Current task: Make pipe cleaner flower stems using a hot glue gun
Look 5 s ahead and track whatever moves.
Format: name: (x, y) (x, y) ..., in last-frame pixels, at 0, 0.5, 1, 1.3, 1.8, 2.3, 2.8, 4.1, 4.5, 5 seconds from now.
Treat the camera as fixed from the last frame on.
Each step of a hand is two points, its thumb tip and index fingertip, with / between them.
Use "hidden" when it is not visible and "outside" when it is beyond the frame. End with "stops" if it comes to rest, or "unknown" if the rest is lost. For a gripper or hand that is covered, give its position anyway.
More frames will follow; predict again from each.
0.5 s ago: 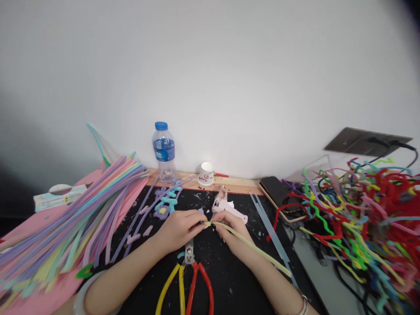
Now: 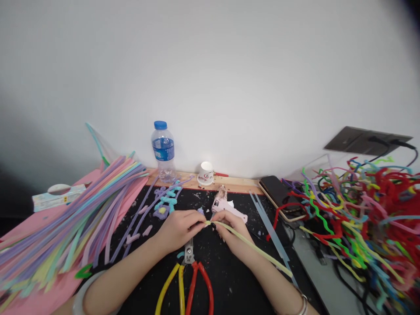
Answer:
pale yellow pipe cleaner: (249, 244) (249, 244) (249, 248) (249, 249) (246, 250) (247, 251) (217, 189) (197, 178) (199, 176) (211, 183)
red and yellow scissors: (188, 270) (188, 270) (188, 270) (188, 270) (188, 270) (188, 270) (188, 270) (216, 244) (223, 234) (216, 219)
left hand: (204, 223)/(206, 225) (204, 222)/(206, 224) (204, 223)/(206, 225) (204, 222)/(206, 225) (204, 221)/(205, 225) (203, 219)/(205, 224) (189, 201)/(191, 203) (185, 194)/(185, 197) (185, 195)/(184, 198) (188, 200)/(187, 205)
right hand: (216, 225)/(212, 224) (214, 226)/(212, 224) (216, 222)/(211, 224) (216, 221)/(211, 224) (218, 220)/(210, 221) (217, 222)/(212, 220) (204, 255)/(204, 249) (229, 264)/(225, 246) (235, 252)/(233, 235) (218, 226)/(222, 218)

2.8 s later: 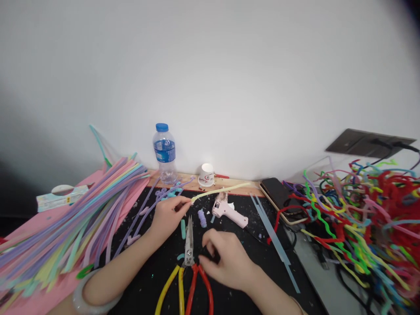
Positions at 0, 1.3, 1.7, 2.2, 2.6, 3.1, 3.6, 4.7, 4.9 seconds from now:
pale yellow pipe cleaner: (218, 191) (197, 179) (199, 178) (211, 184) (213, 184) (214, 185) (211, 189) (206, 185) (205, 185)
red and yellow scissors: (188, 270) (216, 246) (223, 236) (217, 220) (214, 225) (214, 226) (213, 226) (213, 230) (213, 231)
right hand: (204, 257)/(204, 251) (229, 266)/(226, 248) (235, 254)/(233, 237) (219, 228)/(223, 219) (216, 232)/(220, 227) (216, 232)/(221, 225) (216, 231)/(221, 226) (215, 237)/(221, 239) (215, 237)/(221, 239)

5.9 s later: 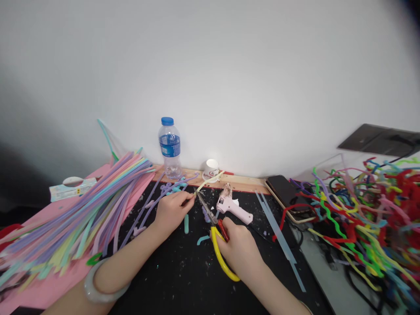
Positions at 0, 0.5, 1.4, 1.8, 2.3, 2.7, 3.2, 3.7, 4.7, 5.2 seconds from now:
red and yellow scissors: (217, 227) (216, 226) (218, 226) (220, 226) (220, 223) (223, 220) (219, 225) stops
right hand: (219, 232)/(224, 236) (211, 236)/(224, 232) (214, 232)/(224, 233) (214, 231)/(224, 237) (221, 229)/(223, 223) (221, 225)/(228, 228) (218, 229)/(226, 232) (217, 230)/(226, 231) stops

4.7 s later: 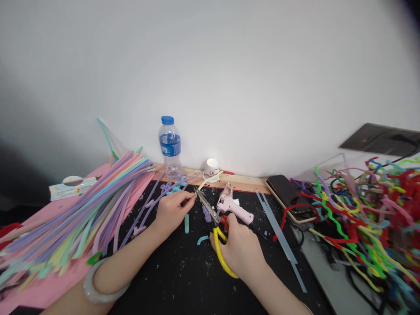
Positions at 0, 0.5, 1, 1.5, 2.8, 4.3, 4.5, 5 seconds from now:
pale yellow pipe cleaner: (209, 179) (209, 179) (209, 180) (209, 181) (209, 183) (255, 224) (252, 219) (249, 222)
red and yellow scissors: (219, 225) (219, 224) (219, 225) (220, 225) (207, 253) stops
left hand: (192, 196)/(194, 199) (193, 197)/(195, 200) (194, 198)/(196, 201) (194, 198)/(196, 201) (190, 189)/(191, 191) (208, 216)/(212, 208) (214, 225)/(216, 226) (213, 230)/(215, 232)
right hand: (216, 232)/(226, 228) (215, 230)/(226, 228) (216, 229)/(226, 230) (215, 231)/(226, 230) (216, 258)/(213, 245) (225, 214)/(227, 220) (224, 217)/(224, 225) (223, 220)/(219, 227)

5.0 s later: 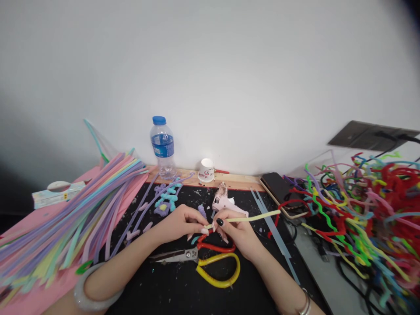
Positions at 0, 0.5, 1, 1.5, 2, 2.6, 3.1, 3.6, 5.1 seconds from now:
pale yellow pipe cleaner: (244, 220) (245, 223) (247, 222) (245, 223) (246, 220) (242, 232) (241, 229) (241, 230) (245, 214)
left hand: (208, 230)/(210, 232) (207, 225)/(204, 228) (205, 221)/(208, 213) (204, 217)/(208, 218) (204, 218)/(207, 223) (201, 214)/(202, 217) (200, 213)/(201, 216) (203, 218)/(206, 220) (206, 209)/(205, 209)
right hand: (219, 219)/(214, 227) (217, 219)/(213, 224) (222, 214)/(217, 218) (220, 216)/(214, 219) (220, 217)/(215, 218) (217, 221)/(209, 217) (218, 220)/(209, 216) (217, 222)/(207, 221) (222, 213)/(219, 213)

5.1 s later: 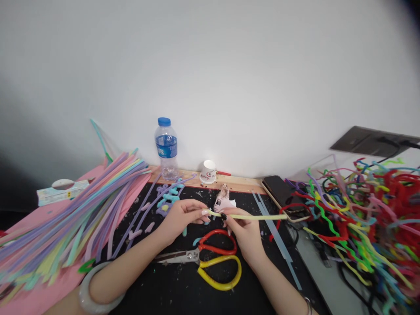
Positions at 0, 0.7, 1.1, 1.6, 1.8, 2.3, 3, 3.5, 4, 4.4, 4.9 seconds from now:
pale yellow pipe cleaner: (248, 217) (248, 223) (243, 218) (241, 212) (240, 215) (242, 237) (245, 237) (237, 233) (242, 228) (236, 230) (219, 247)
left hand: (208, 211)/(208, 210) (208, 216)/(205, 220) (212, 231)/(208, 240) (211, 222)/(213, 225) (213, 222)/(211, 230) (208, 213)/(202, 223) (208, 206)/(206, 213) (207, 212)/(203, 209) (205, 206)/(206, 202) (202, 203)/(203, 198) (201, 202)/(201, 195)
right hand: (225, 215)/(222, 215) (221, 218)/(220, 222) (218, 221)/(219, 226) (224, 214)/(224, 218) (222, 215)/(222, 220) (218, 226)/(215, 228) (222, 217)/(217, 212) (217, 230)/(214, 214) (222, 215)/(217, 213) (219, 223)/(211, 216) (234, 214)/(234, 199)

